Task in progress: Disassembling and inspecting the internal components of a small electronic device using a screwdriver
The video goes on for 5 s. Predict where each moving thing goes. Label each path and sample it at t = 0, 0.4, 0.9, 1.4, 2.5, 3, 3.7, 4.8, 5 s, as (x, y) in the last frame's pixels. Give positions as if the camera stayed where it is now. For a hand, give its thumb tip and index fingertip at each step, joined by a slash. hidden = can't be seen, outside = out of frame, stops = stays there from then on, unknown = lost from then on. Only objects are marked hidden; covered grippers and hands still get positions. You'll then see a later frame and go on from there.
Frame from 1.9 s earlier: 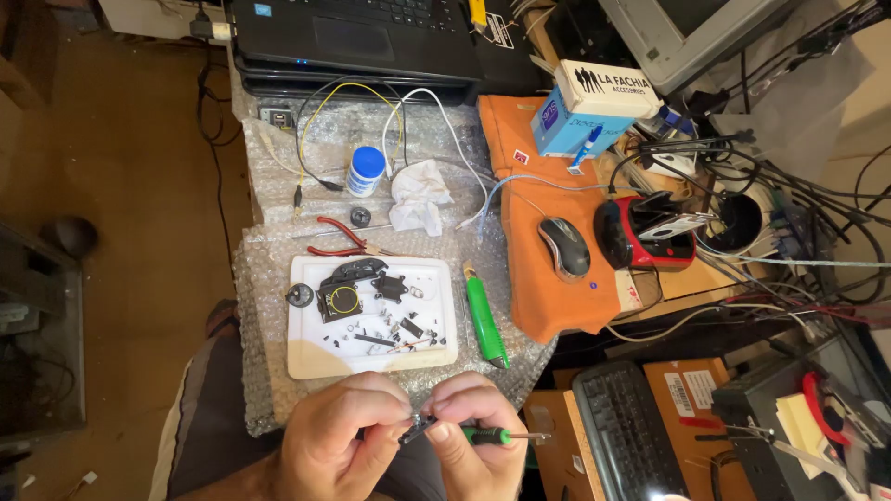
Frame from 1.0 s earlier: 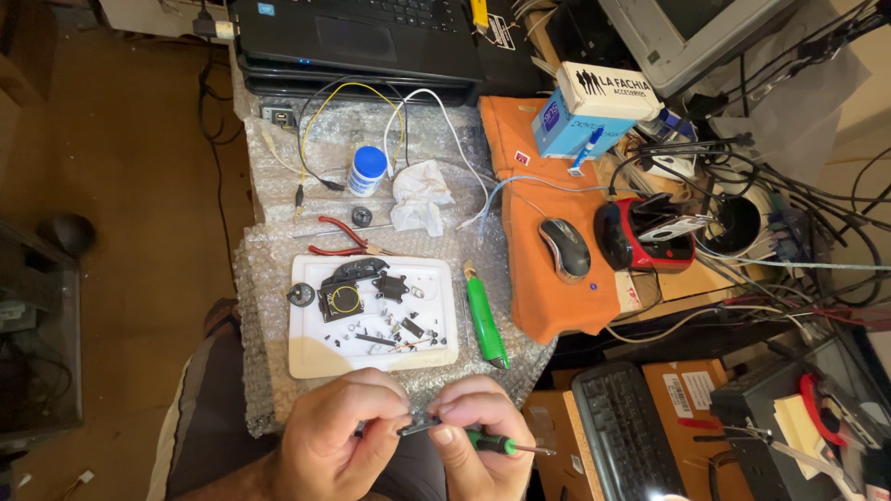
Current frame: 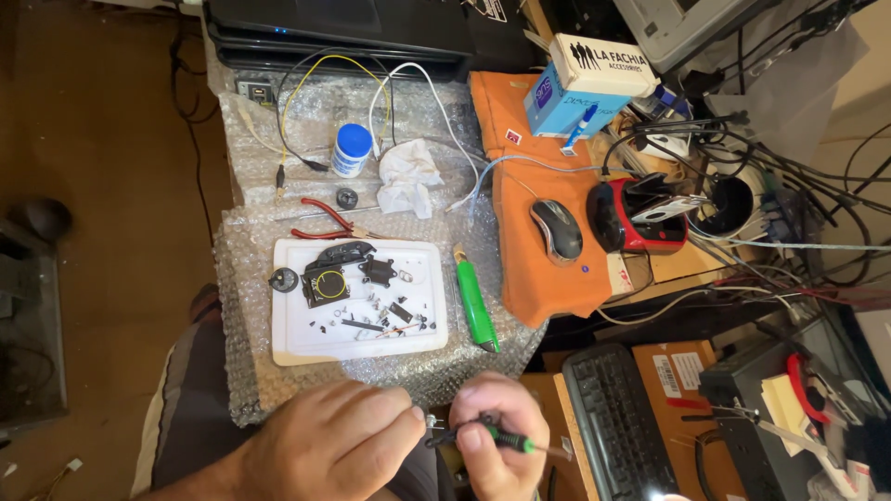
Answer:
green and black screwdriver: (519, 443) (502, 450) (498, 461) (503, 463) (503, 463) (506, 458) (498, 451) (487, 445) (482, 442)
narrow black plastic piece: (443, 437) (455, 424) (448, 430) hidden hidden (432, 437) (420, 430) (416, 418) (411, 414)
left hand: (399, 492)/(418, 419) (414, 480)/(420, 420) (414, 430)/(418, 429) (421, 436)/(423, 444) (425, 429)/(419, 439) (420, 423)/(411, 437) (415, 415)/(412, 428) (418, 436)/(416, 417) (414, 420)/(412, 415)
right hand: (466, 430)/(457, 408) (442, 436)/(437, 411) (438, 444)/(438, 415) (439, 444)/(440, 424) (435, 439)/(439, 426) (440, 440)/(447, 406) (444, 425)/(444, 415) (441, 421)/(439, 412) (435, 416)/(435, 410)

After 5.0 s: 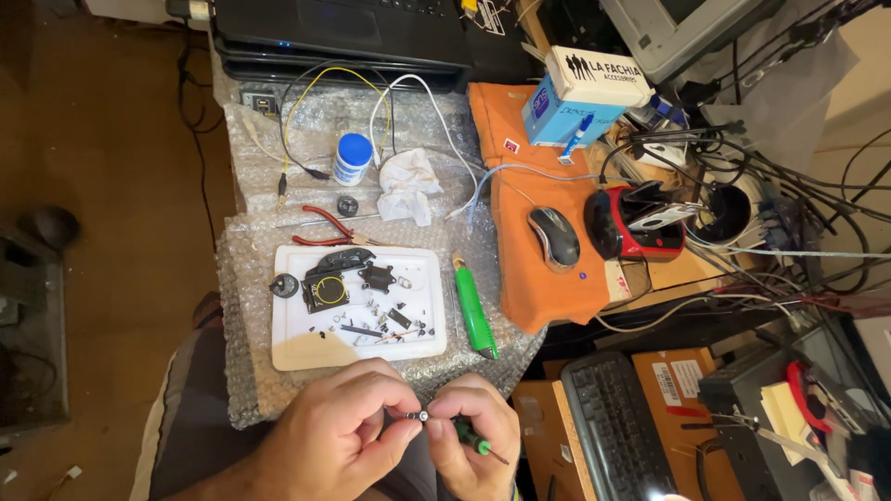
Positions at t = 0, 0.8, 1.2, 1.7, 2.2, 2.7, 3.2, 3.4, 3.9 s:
green and black screwdriver: (479, 444) (477, 426) (492, 373) (466, 308) (456, 308) (466, 335) (447, 356) (458, 372) (442, 412)
narrow black plastic piece: (409, 416) hidden hidden (454, 289) (443, 279) (444, 288) stops
small silver metal component: (422, 416) (420, 407) (367, 366) hidden hidden hidden (355, 332) (386, 345) (387, 393)
left hand: (412, 422)/(410, 417) (414, 409)/(411, 403) (358, 368)/(360, 370) (336, 324)/(340, 332) (309, 329)/(315, 333) (292, 325)/(292, 331) (347, 327)/(351, 330) (365, 343)/(376, 349) (371, 389)/(373, 405)
right hand: (433, 417)/(433, 412) (434, 406)/(432, 406) (463, 356)/(460, 356) (454, 302)/(466, 300) (447, 303)/(451, 292) (444, 329)/(447, 318) (413, 347)/(412, 338) (411, 364)/(411, 345) (394, 396)/(397, 389)

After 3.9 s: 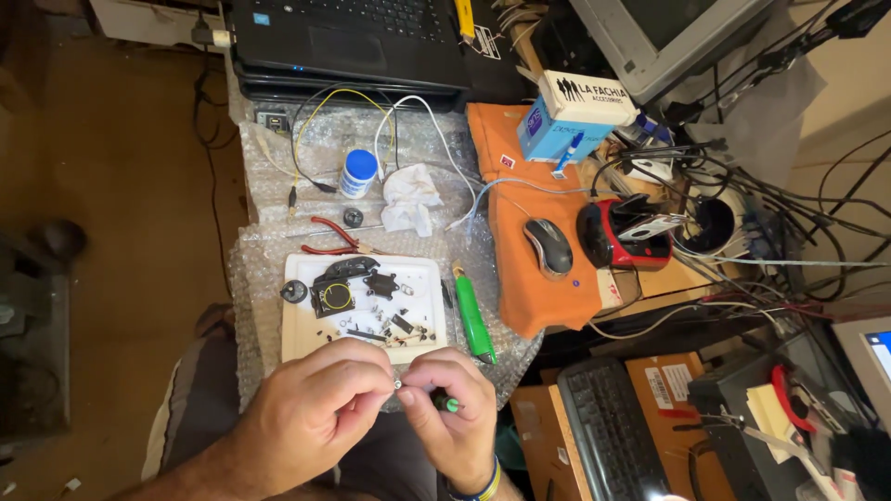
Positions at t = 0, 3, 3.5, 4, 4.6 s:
green and black screwdriver: (447, 402) hidden hidden (452, 408) (469, 361)
small silver metal component: (397, 384) hidden hidden hidden (420, 378)

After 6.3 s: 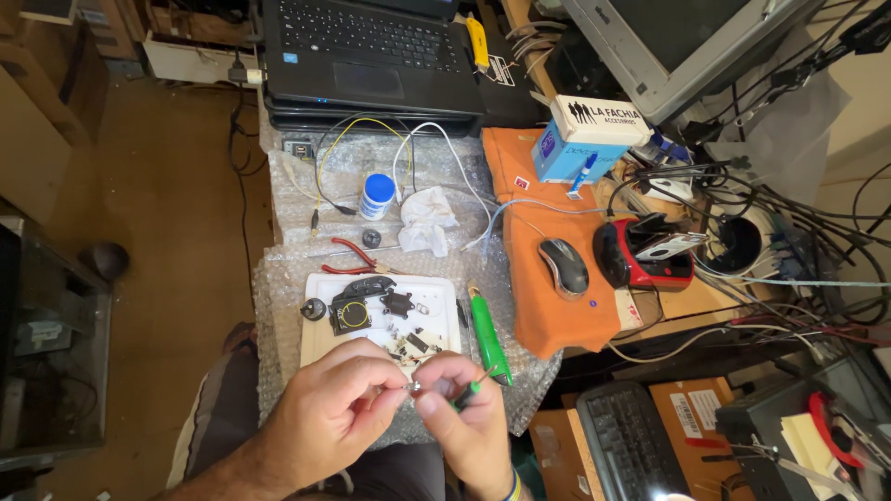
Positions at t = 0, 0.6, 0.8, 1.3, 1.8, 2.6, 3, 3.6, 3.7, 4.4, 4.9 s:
green and black screwdriver: (471, 391) (453, 426) (456, 425) (457, 421) (462, 413) (471, 420) (471, 418) (472, 417) (471, 418) (473, 417) (477, 415)
small silver metal component: (415, 387) (405, 408) (407, 408) (409, 403) (407, 394) (417, 401) stops
left hand: (401, 391)/(403, 388) (395, 406)/(386, 418) (394, 406)/(383, 420) (395, 401)/(383, 415) (391, 392)/(380, 404) (400, 398)/(397, 407) stops
right hand: (418, 399)/(417, 381) (401, 415)/(405, 403) (403, 414)/(407, 403) (406, 408)/(410, 400) (406, 401)/(411, 390) (414, 406)/(418, 398) (414, 404)/(417, 395) (417, 405)/(420, 396) (414, 409)/(419, 394) (417, 408)/(422, 405) (414, 410)/(425, 390)

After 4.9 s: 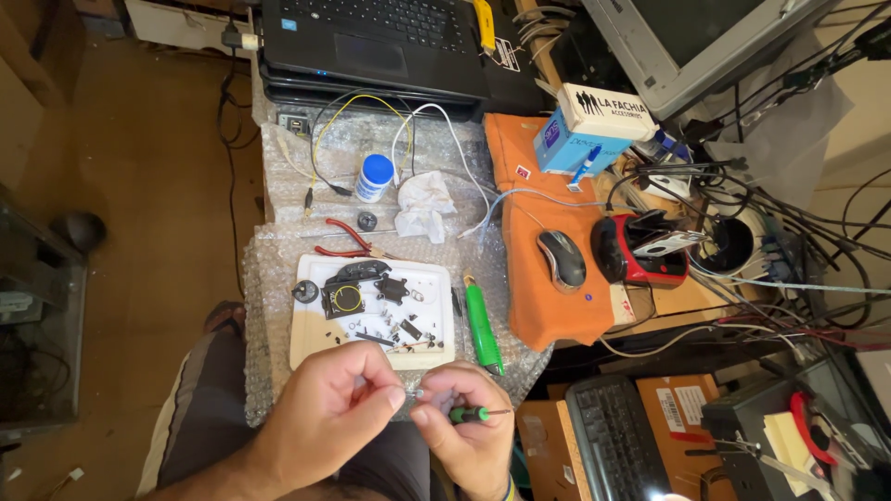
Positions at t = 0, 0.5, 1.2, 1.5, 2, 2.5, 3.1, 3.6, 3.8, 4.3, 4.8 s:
left hand: (400, 391)/(390, 403) (402, 393)/(391, 409) (406, 394)/(396, 407) (406, 395)/(397, 406) (406, 397)/(397, 407) (409, 398)/(397, 408) (408, 397)/(396, 407) (412, 403)/(405, 405) (413, 402)/(410, 399) (414, 407)/(413, 397) (410, 401)/(407, 401)
right hand: (413, 407)/(424, 386) (413, 406)/(420, 394) (420, 403)/(422, 397) (422, 402)/(421, 397) (426, 399)/(423, 396) (430, 400)/(424, 395) (421, 410)/(422, 386) (426, 404)/(427, 393) (427, 404)/(430, 393) (432, 402)/(434, 393) (424, 405)/(429, 389)

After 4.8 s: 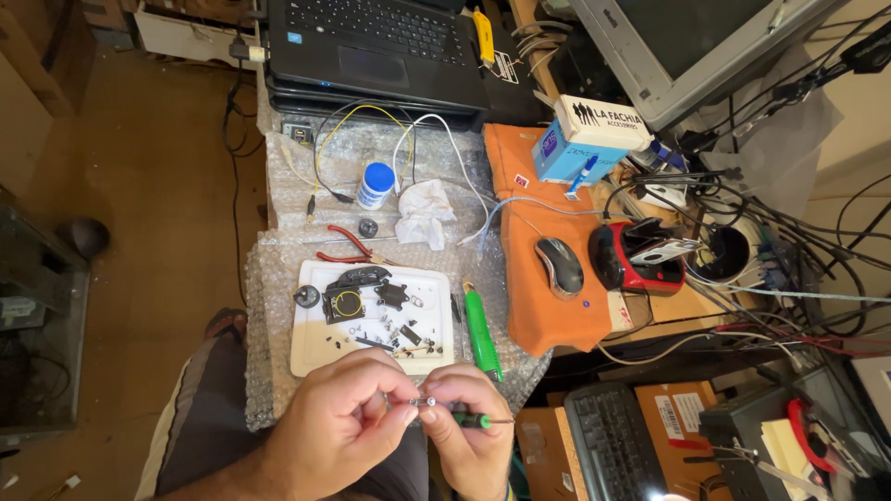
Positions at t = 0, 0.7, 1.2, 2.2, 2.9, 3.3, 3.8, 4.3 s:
green and black screwdriver: (479, 420) (477, 426) (482, 433) (492, 430) (488, 343) (469, 301) (459, 261) (461, 397)
thin metal pin: (416, 402) (416, 409) (420, 414) (417, 415) (386, 377) hidden hidden hidden
left hand: (410, 404)/(408, 404) (406, 405)/(407, 414) (405, 407)/(414, 415) (394, 411)/(402, 419) (379, 380)/(375, 387) (368, 383)/(360, 390) (366, 375)/(356, 384) (384, 381)/(373, 395)
right hand: (424, 409)/(429, 393) (419, 413)/(422, 404) (420, 421)/(424, 406) (431, 417)/(437, 408) (461, 336)/(462, 329) (456, 298)/(462, 293) (451, 263)/(455, 254) (405, 389)/(408, 363)

